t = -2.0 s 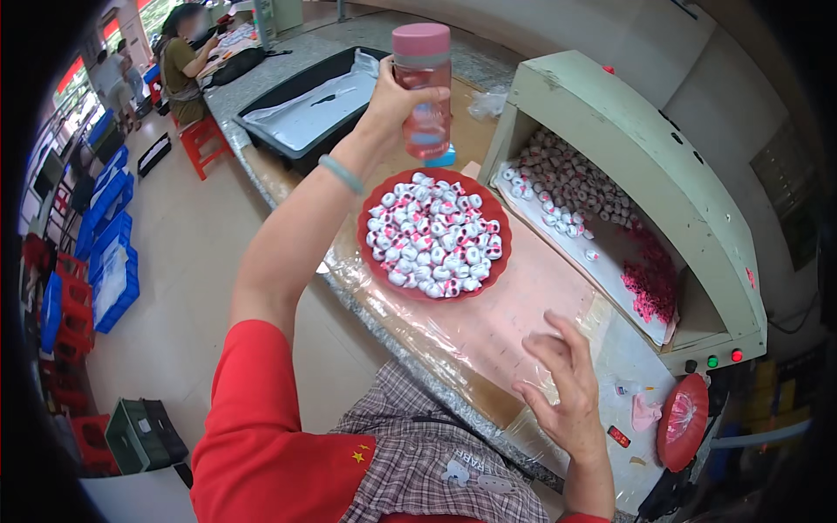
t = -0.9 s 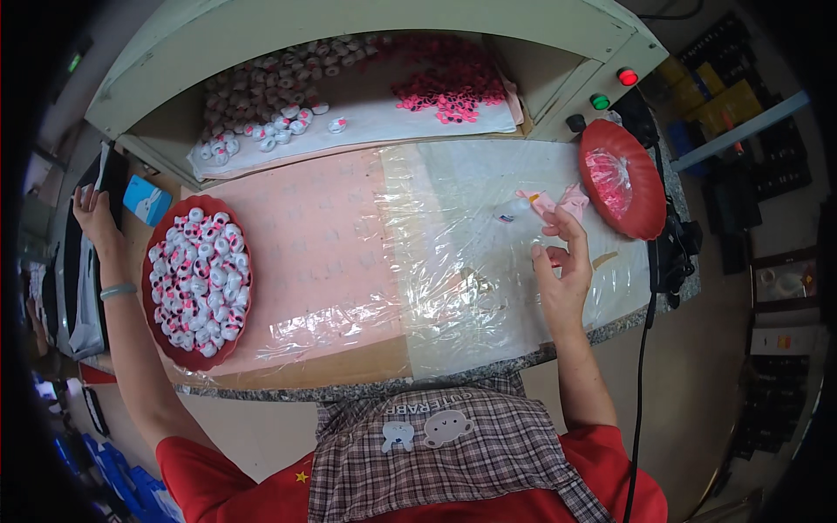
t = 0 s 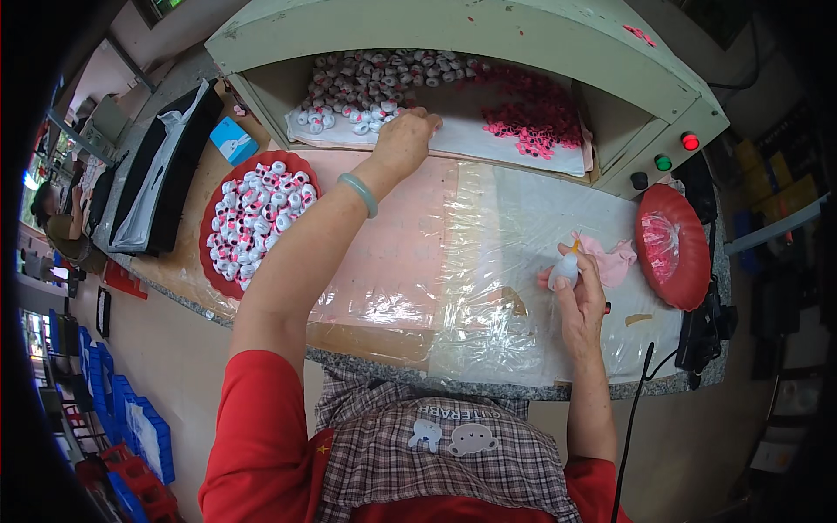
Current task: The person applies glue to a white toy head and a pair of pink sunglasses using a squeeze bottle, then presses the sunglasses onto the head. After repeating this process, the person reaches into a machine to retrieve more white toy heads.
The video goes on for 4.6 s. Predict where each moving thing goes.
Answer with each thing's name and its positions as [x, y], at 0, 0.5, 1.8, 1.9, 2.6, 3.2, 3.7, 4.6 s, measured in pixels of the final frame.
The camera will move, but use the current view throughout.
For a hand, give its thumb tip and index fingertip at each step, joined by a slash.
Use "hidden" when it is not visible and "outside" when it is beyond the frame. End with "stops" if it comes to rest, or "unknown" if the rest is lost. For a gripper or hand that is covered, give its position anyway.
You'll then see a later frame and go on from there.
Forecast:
glue squeeze bottle: [565, 269] [538, 303] [515, 324] [515, 324] [509, 319] [509, 319] [516, 314] [510, 317]
white toy head: [432, 192] [439, 285] [437, 313] [437, 313] [437, 309] [436, 308] stops
left hand: [426, 136]/[433, 124] [433, 287]/[445, 266] [435, 327]/[440, 301] stops
right hand: [558, 276]/[561, 252] [538, 312]/[539, 286] [516, 329]/[536, 286] [516, 329]/[535, 286] [510, 324]/[523, 280] [508, 323]/[525, 280] [519, 320]/[533, 278] [509, 322]/[524, 282]

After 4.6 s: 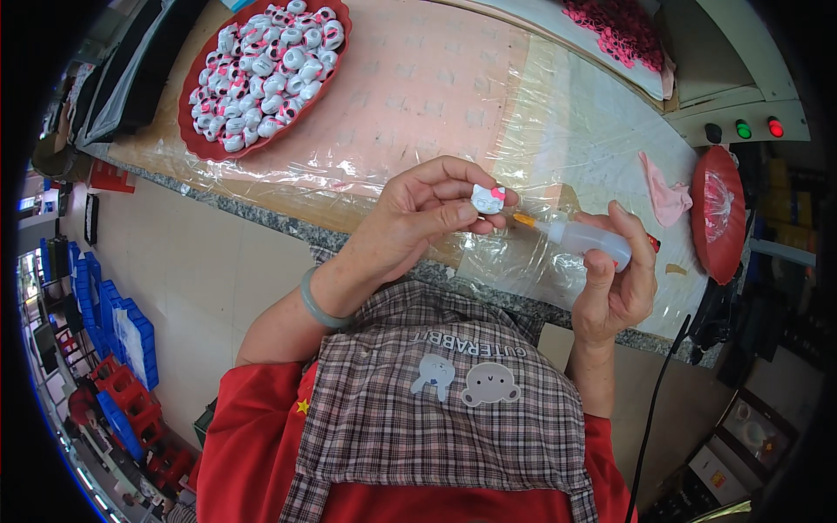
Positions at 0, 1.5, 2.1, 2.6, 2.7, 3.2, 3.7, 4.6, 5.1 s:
glue squeeze bottle: [587, 242] [616, 51] [632, 81] [558, 192] [555, 194] [544, 199] [527, 215] [520, 214] [526, 206]
white toy head: [488, 199] [489, 202] [488, 195] [487, 189] [490, 192] [489, 197] [482, 198] [475, 203] [461, 178]
pink toy sunglasses: hidden hidden [584, 74] [500, 200] [498, 202] [495, 204] [485, 206] [477, 210] [458, 184]
left hand: [477, 206]/[493, 183] [479, 213]/[495, 190] [478, 207]/[493, 183] [480, 202]/[490, 175] [482, 206]/[493, 177] [485, 212]/[493, 182] [482, 206]/[485, 188] [467, 209]/[475, 190] [441, 179]/[471, 156]
right hand: [591, 250]/[614, 203] [605, 56]/[617, 46] [596, 77]/[596, 77] [513, 199]/[520, 192] [511, 202]/[518, 193] [507, 202]/[516, 191] [495, 209]/[508, 189] [485, 213]/[503, 184] [484, 213]/[493, 175]

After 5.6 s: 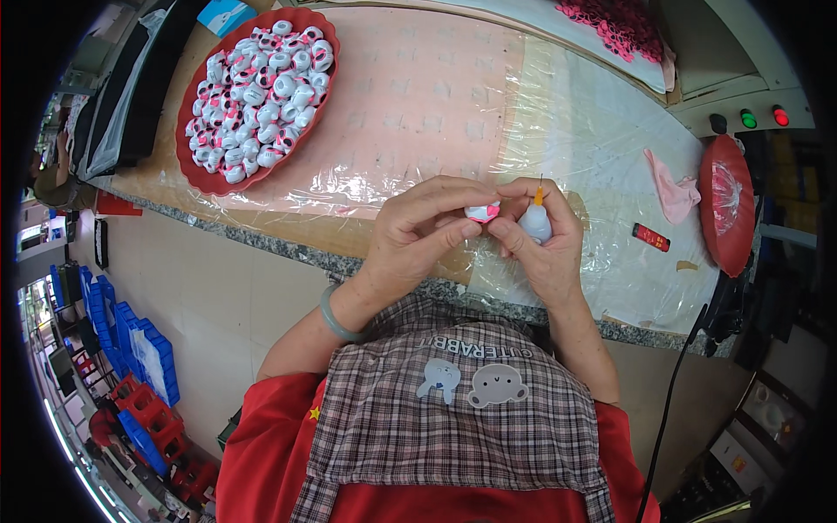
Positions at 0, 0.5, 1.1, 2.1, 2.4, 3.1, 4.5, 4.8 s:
glue squeeze bottle: [535, 221] [526, 229] [525, 225] [520, 233] [526, 231] [542, 228] [548, 221] [559, 211]
white toy head: [481, 212] [481, 214] [484, 210] [487, 215] [487, 215] [482, 209] [466, 199] [511, 226]
left hand: [473, 225]/[491, 198] [476, 226]/[486, 201] [477, 222]/[488, 194] [474, 224]/[486, 200] [475, 223]/[487, 201] [478, 225]/[485, 193] [454, 198]/[474, 176] [515, 242]/[524, 220]

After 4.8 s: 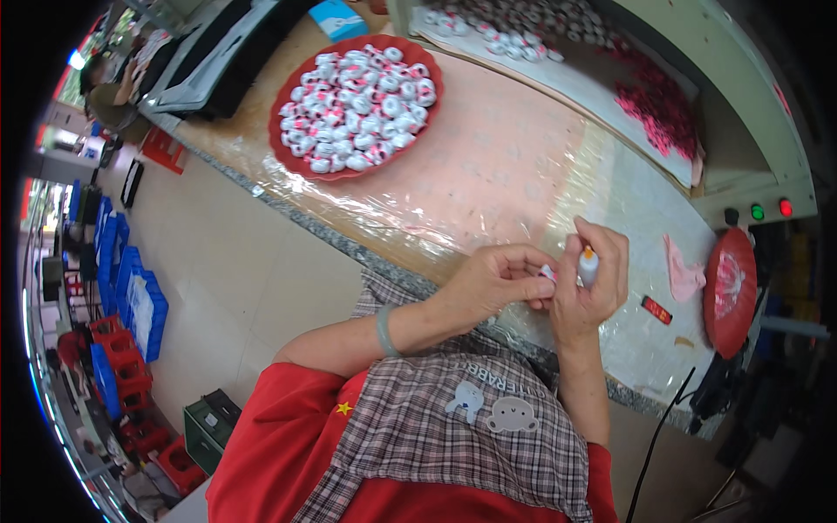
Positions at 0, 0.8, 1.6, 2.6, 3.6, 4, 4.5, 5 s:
glue squeeze bottle: [588, 265] [599, 253] [586, 256] [574, 254] [568, 260] [557, 263] [560, 259] [649, 262]
handful of white toy heads: [517, 46] [517, 46] [530, 47] [522, 107] [521, 117] stops
left hand: [548, 287]/[557, 271] [415, 99]/[431, 62] [551, 64]/[553, 37] [558, 146]/[567, 125] [535, 19]/[535, 10] [529, 41]/[541, 37] [572, 57]/[585, 43] [592, 180]/[603, 171]
right hand: [569, 242]/[584, 218] [581, 234]/[590, 221] [570, 240]/[579, 227] [560, 243]/[568, 230] [553, 253]/[560, 233] [546, 263]/[555, 235] [550, 263]/[558, 232] [628, 240]/[633, 229]

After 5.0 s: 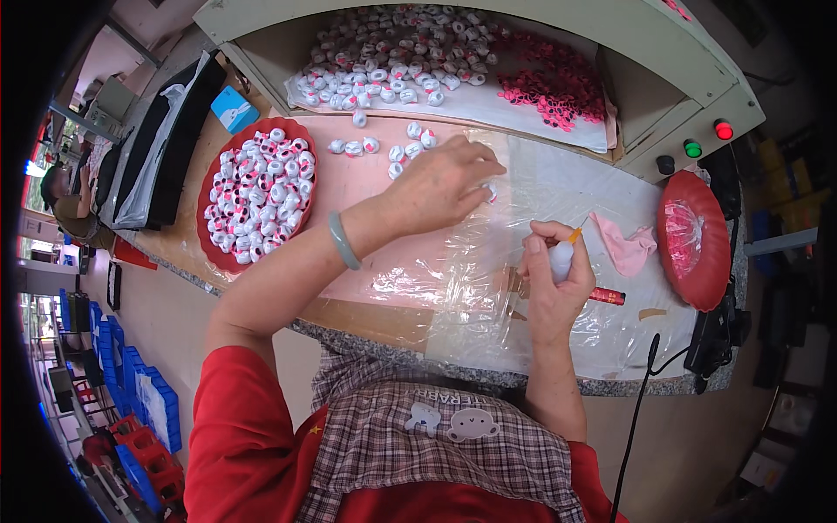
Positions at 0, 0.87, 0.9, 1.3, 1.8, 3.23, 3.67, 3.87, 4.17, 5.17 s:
glue squeeze bottle: [561, 258] [518, 253] [517, 257] [531, 297] [524, 320] [512, 313] [513, 314] [512, 313] [521, 311] [515, 313]
white toy head: [488, 192] [424, 216] [427, 226] [437, 292] stops
left hand: [484, 190]/[495, 176] [419, 226]/[426, 194] [421, 237]/[429, 204] [430, 299]/[443, 265] [431, 304]/[442, 277] [438, 304]/[449, 281] [434, 300]/[446, 279] [433, 299]/[446, 276] stops
right hand: [530, 242]/[534, 229] [513, 255]/[520, 230] [511, 258]/[517, 234] [512, 299]/[542, 258] [518, 325]/[553, 276] [506, 317]/[535, 271] [509, 320]/[537, 274] [508, 316]/[535, 271] [518, 316]/[545, 270] [510, 316]/[536, 272]

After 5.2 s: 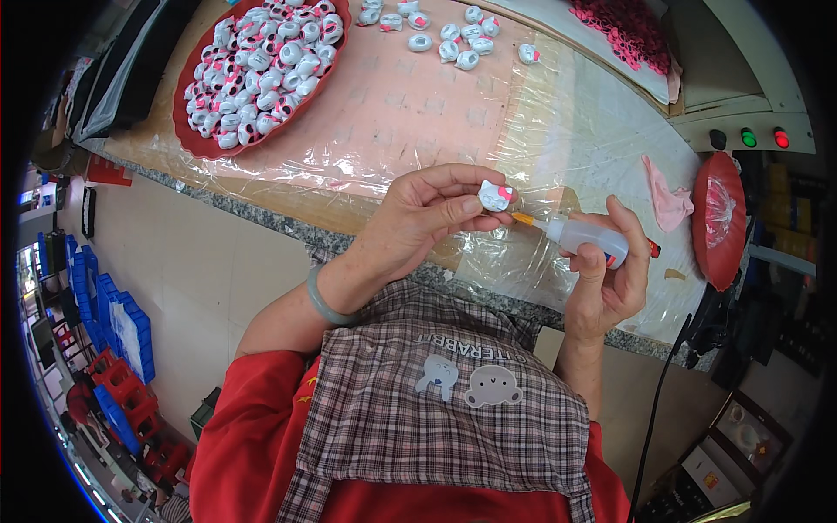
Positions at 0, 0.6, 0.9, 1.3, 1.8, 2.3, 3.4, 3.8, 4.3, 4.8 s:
glue squeeze bottle: [586, 239] [608, 174] [643, 116] [631, 62] [640, 104] [575, 217] [560, 220] [543, 230] [532, 233] [529, 222]
pink toy sunglasses: hidden hidden hidden hidden [600, 84] [512, 216] [506, 218] [498, 215] [489, 209] [487, 198]
left hand: [481, 198]/[502, 178] [478, 192]/[497, 173] [483, 205]/[504, 185] [485, 209]/[505, 189] [484, 201]/[503, 180] [491, 211]/[503, 182] [496, 219]/[508, 197] [490, 219]/[500, 191] [485, 207]/[495, 186] [480, 198]/[490, 171]
right hand: [585, 242]/[613, 198] [590, 175]/[608, 163] [616, 108]/[624, 106] [624, 64]/[634, 57] [606, 96]/[606, 98] [527, 217]/[539, 203] [516, 217]/[535, 203] [502, 217]/[525, 202] [493, 211]/[509, 203] [493, 202]/[507, 189]

